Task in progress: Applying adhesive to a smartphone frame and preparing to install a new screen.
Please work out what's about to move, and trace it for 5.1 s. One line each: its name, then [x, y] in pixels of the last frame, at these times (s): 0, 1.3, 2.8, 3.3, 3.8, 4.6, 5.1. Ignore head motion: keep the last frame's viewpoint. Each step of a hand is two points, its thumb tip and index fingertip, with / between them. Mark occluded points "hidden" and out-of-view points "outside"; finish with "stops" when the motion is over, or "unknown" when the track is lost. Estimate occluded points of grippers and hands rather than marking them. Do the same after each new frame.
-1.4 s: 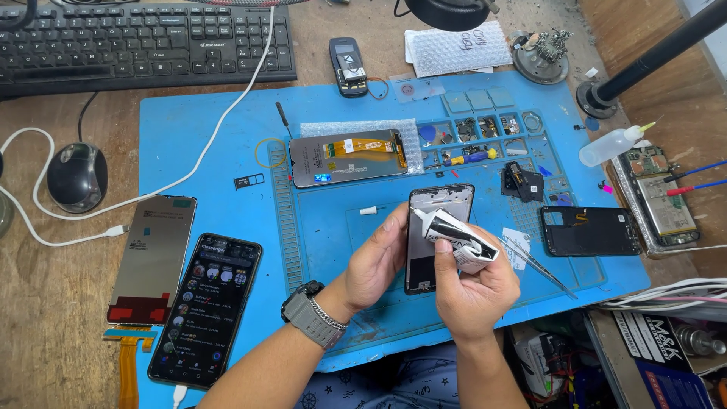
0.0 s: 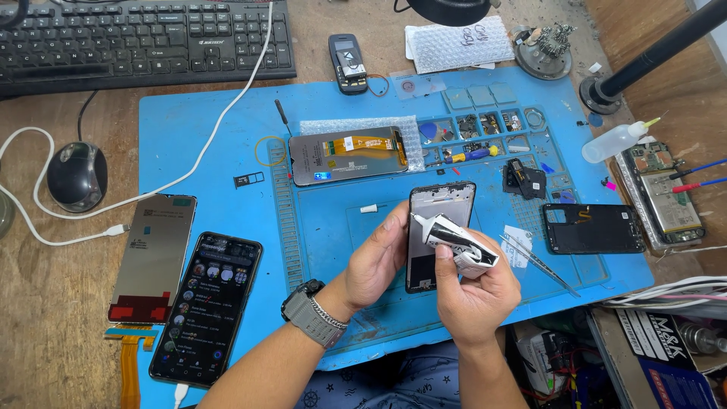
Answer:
black and white adhesive tube: [459, 242] [458, 248] [458, 251] [457, 255] [458, 257] [456, 263] [455, 266]
right hand: [444, 247]/[458, 233] [443, 252]/[456, 239] [442, 254]/[455, 242] [443, 257]/[455, 245] [442, 261]/[453, 247] [442, 266]/[451, 253] [440, 270]/[450, 257]

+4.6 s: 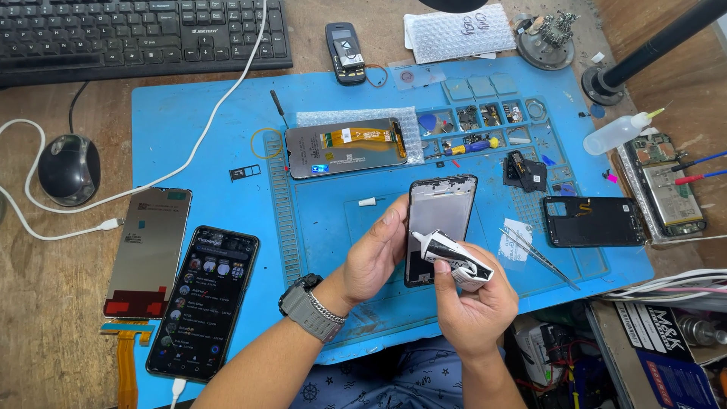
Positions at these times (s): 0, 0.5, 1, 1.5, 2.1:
black and white adhesive tube: [456, 257] [455, 261] [453, 265] [453, 269] [452, 273]
right hand: [441, 260]/[450, 247] [440, 264]/[450, 251] [439, 268]/[449, 256] [439, 272]/[449, 258] [438, 276]/[447, 263]

